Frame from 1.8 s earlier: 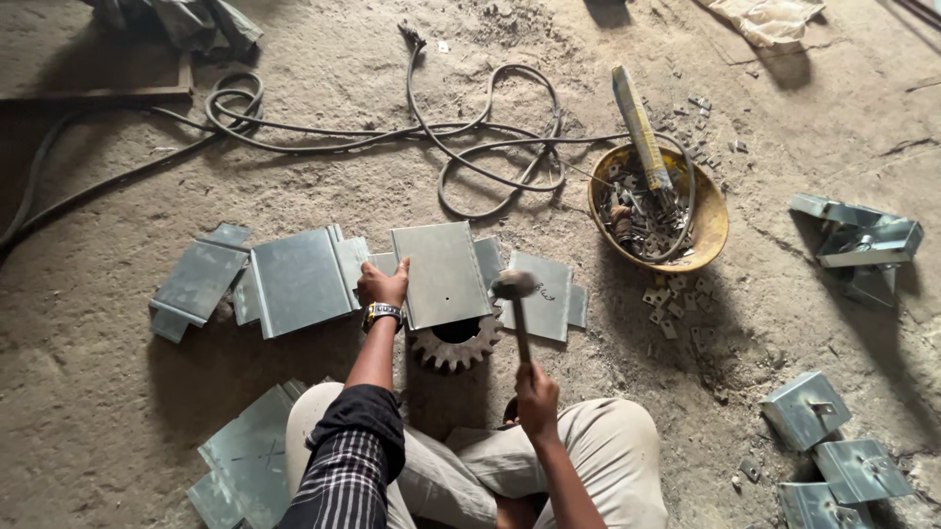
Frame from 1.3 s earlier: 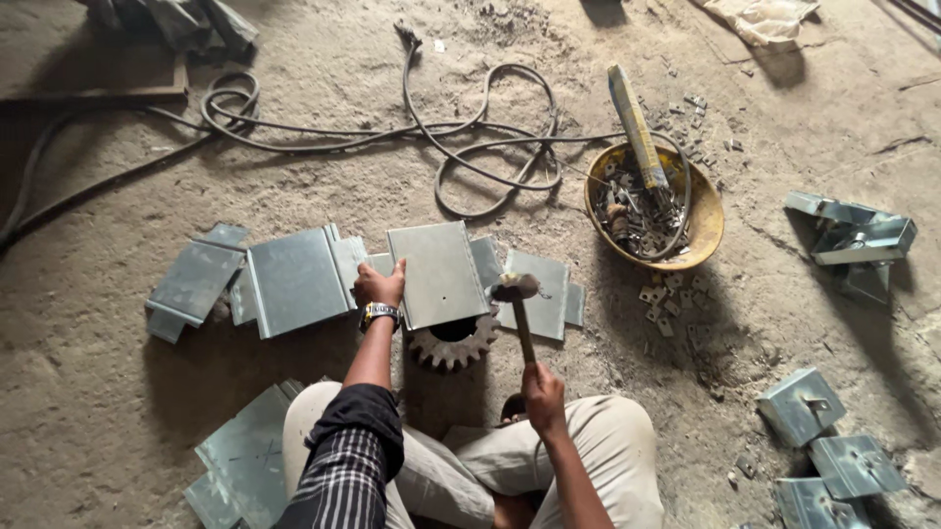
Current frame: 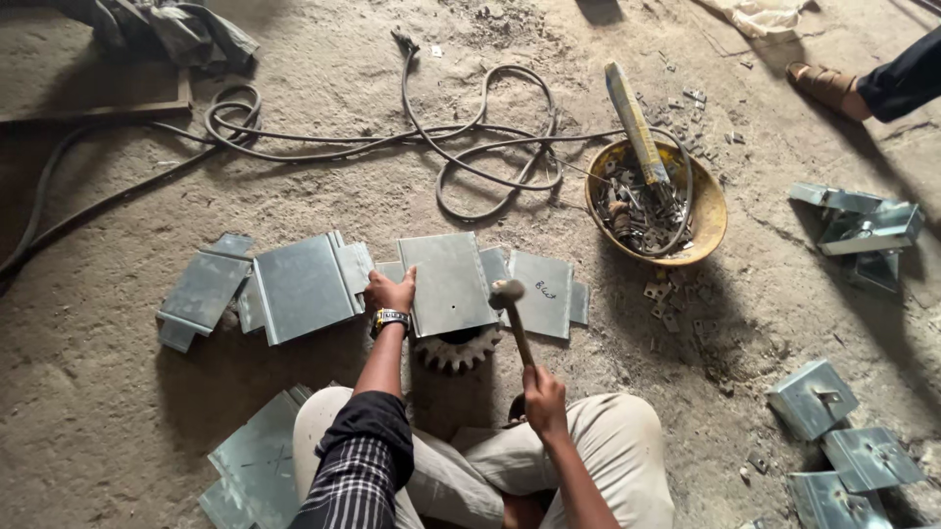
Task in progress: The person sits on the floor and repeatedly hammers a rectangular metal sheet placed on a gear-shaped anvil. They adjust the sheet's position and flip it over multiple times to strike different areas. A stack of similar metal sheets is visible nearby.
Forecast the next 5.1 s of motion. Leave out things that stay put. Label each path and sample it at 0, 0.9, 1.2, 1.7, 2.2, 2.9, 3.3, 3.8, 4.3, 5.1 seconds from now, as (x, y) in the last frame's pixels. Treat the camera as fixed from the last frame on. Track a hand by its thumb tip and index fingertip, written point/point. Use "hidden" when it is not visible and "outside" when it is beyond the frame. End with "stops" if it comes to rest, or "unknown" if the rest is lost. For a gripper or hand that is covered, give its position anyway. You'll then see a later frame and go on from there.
rectangular metal sheet with side tabs and a small hole: (448, 284) (447, 283) (449, 282) (450, 287) (452, 290) (447, 293) (451, 295) (450, 291) (453, 303) (451, 303)
left hand: (413, 265)/(376, 272) (414, 266)/(379, 274) (417, 269)/(384, 276) (420, 271)/(385, 277) (421, 275)/(387, 282) (418, 276)/(384, 284) (420, 277)/(384, 284) (418, 276)/(381, 283) (420, 285)/(379, 285) (419, 288)/(382, 292)
right hand: (529, 359)/(525, 382) (526, 355)/(519, 370) (528, 359)/(516, 365) (529, 354)/(524, 364) (530, 355)/(528, 366) (512, 341)/(515, 310) (514, 352)/(511, 323) (518, 345)/(515, 335) (515, 347)/(513, 327) (514, 330)/(520, 316)

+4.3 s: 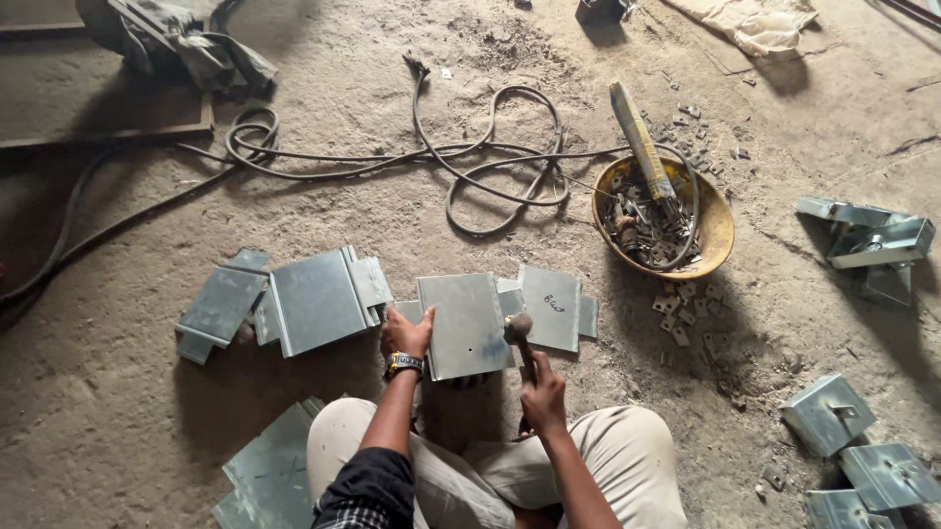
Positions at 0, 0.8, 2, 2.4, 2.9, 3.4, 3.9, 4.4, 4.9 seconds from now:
rectangular metal sheet with side tabs and a small hole: (465, 325) (463, 325) (460, 324) (464, 327) (463, 329) (467, 342) stops
left hand: (432, 308)/(391, 308) (431, 311)/(394, 315) (430, 309)/(392, 312) (432, 309)/(392, 311) (435, 315)/(397, 319) (435, 327)/(396, 332) stops

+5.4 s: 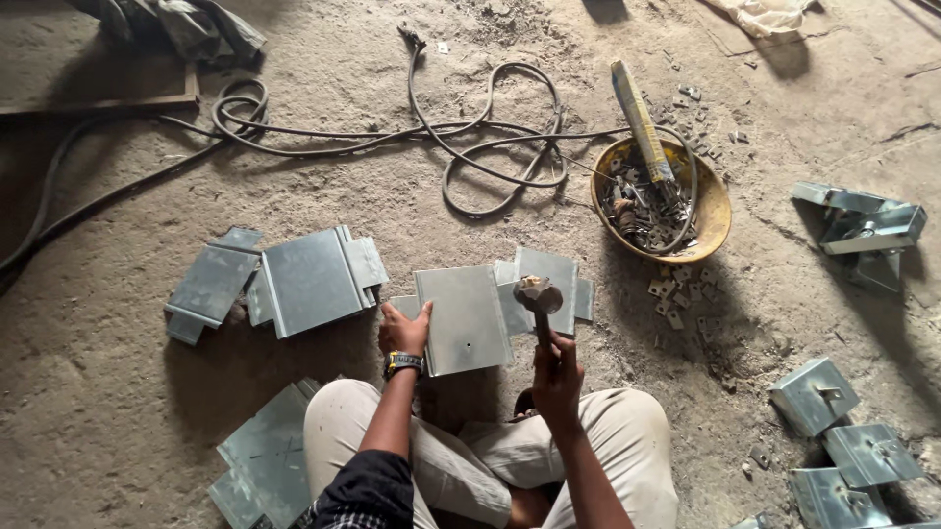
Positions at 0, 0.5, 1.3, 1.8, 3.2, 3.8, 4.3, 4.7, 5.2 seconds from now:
rectangular metal sheet with side tabs and a small hole: (462, 320) (463, 318) (470, 343) (470, 340) (468, 346) (468, 351) (469, 356) (469, 355) (464, 348)
hammer with wooden handle: (544, 334) (524, 340) (528, 343) (536, 337) (535, 330) (543, 327) (533, 327) (533, 317) (531, 331)
left hand: (432, 307)/(394, 314) (433, 306)/(396, 312) (437, 325)/(399, 328) (437, 325)/(399, 329) (437, 330)/(400, 334) (437, 334)/(400, 338) (436, 339)/(400, 341) (434, 339)/(392, 335) (431, 333)/(394, 339)
right hand: (541, 351)/(544, 340) (526, 355)/(529, 345) (532, 350)/(536, 347) (536, 349)/(540, 351) (538, 349)/(542, 327) (541, 344)/(544, 327) (532, 339)/(535, 322) (533, 334)/(532, 318) (528, 346)/(538, 332)

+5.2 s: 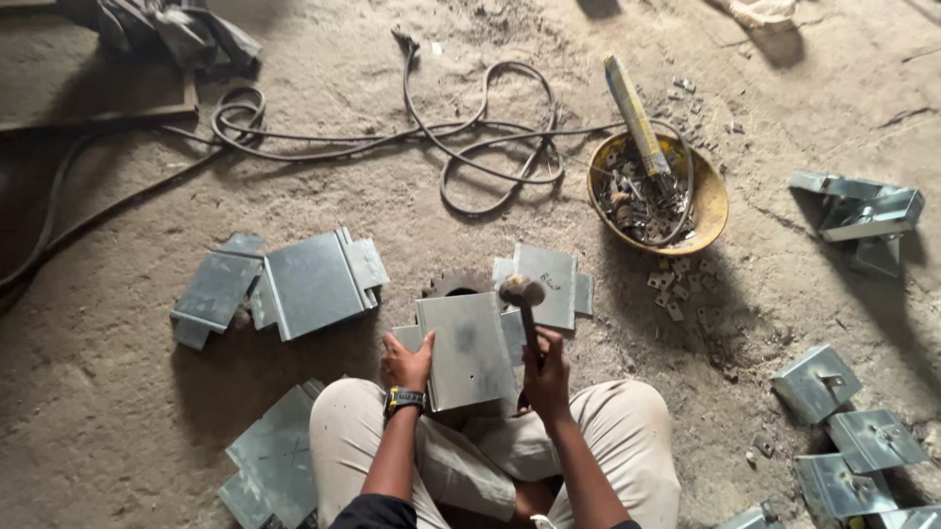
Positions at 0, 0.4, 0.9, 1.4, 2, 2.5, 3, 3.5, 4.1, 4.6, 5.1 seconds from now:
rectangular metal sheet with side tabs and a small hole: (466, 350) (461, 347) (460, 340) (457, 338) (461, 343) (462, 341) (470, 340) (443, 331) (440, 320) (438, 310) (436, 308)
hammer with wooden handle: (531, 331) (518, 331) (539, 322) (520, 320) (518, 321) (526, 324) (529, 324) (554, 324) (548, 315) (543, 315) (535, 324)
left hand: (432, 335)/(396, 342) (429, 333)/(394, 341) (428, 324)/(390, 325) (426, 321)/(390, 325) (428, 327)/(389, 329) (432, 327)/(391, 327) (437, 325)/(398, 328) (412, 316)/(373, 317) (410, 303)/(369, 307) (409, 294)/(370, 296) (406, 289)/(366, 292)
right hand: (528, 346)/(538, 332) (518, 346)/(526, 332) (538, 345)/(546, 324) (525, 342)/(523, 328) (522, 342)/(527, 317) (532, 348)/(536, 325) (530, 343)/(529, 328) (551, 346)/(555, 339) (544, 336)/(552, 328) (537, 342)/(545, 333) (531, 344)/(538, 336)

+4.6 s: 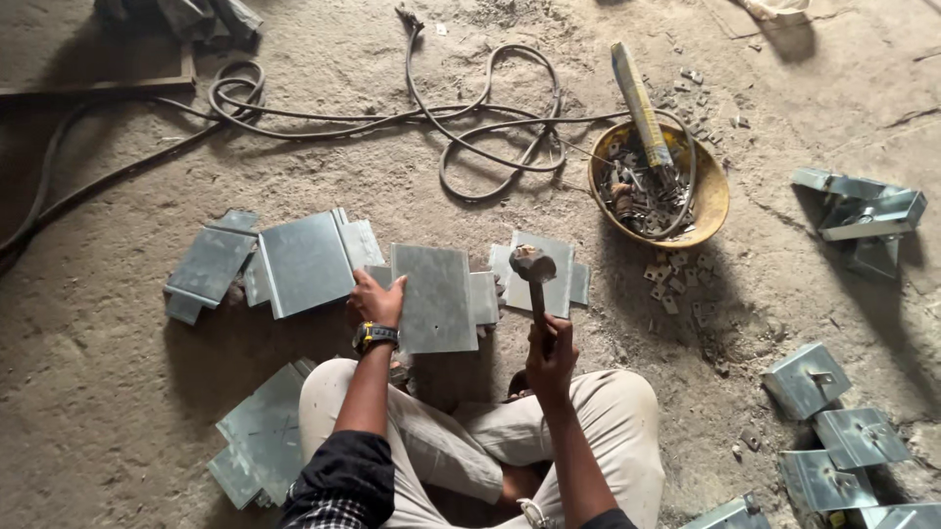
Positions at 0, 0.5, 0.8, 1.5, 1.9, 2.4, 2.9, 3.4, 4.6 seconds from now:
rectangular metal sheet with side tabs and a small hole: (434, 298) (432, 296) (432, 293) (430, 292) (430, 288) (429, 298) (429, 300) (430, 293) (430, 317)
hammer with wooden handle: (540, 307) (531, 315) (530, 321) (531, 327) (524, 330) (528, 328) (522, 311) (512, 320) (512, 308)
left hand: (406, 281)/(366, 282) (402, 275)/(362, 277) (401, 272)/(363, 274) (402, 273)/(362, 275) (403, 270)/(364, 272) (401, 277)/(361, 274) (398, 284)/(357, 282) (400, 273)/(361, 274) (400, 301)/(361, 303)
right hand: (532, 333)/(541, 325) (526, 336)/(533, 327) (523, 335)/(532, 330) (525, 340)/(530, 323) (524, 349)/(531, 327) (531, 354)/(530, 328) (518, 340)/(523, 314) (513, 343)/(517, 318) (515, 330)/(513, 313)

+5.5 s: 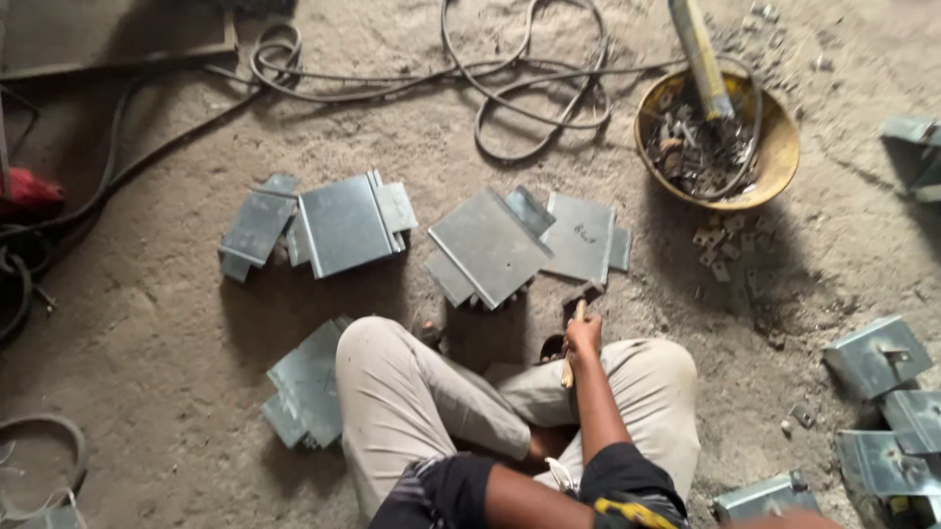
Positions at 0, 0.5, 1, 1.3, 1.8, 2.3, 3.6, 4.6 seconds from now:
rectangular metal sheet with side tabs and a small hole: (490, 248) (490, 248) (490, 248) (490, 248) (489, 263) (487, 264) (478, 269) (502, 270)
hammer with wooden handle: (576, 325) (574, 321) (578, 333) (586, 320) (580, 321) (581, 322) (555, 270) (558, 269)
right hand: (569, 316)/(582, 316) (567, 317)/(579, 316) (570, 320)/(585, 319) (576, 309)/(593, 308) (572, 308)/(585, 308) (571, 310)/(587, 307) (558, 283)/(561, 266) (559, 290)/(561, 270)

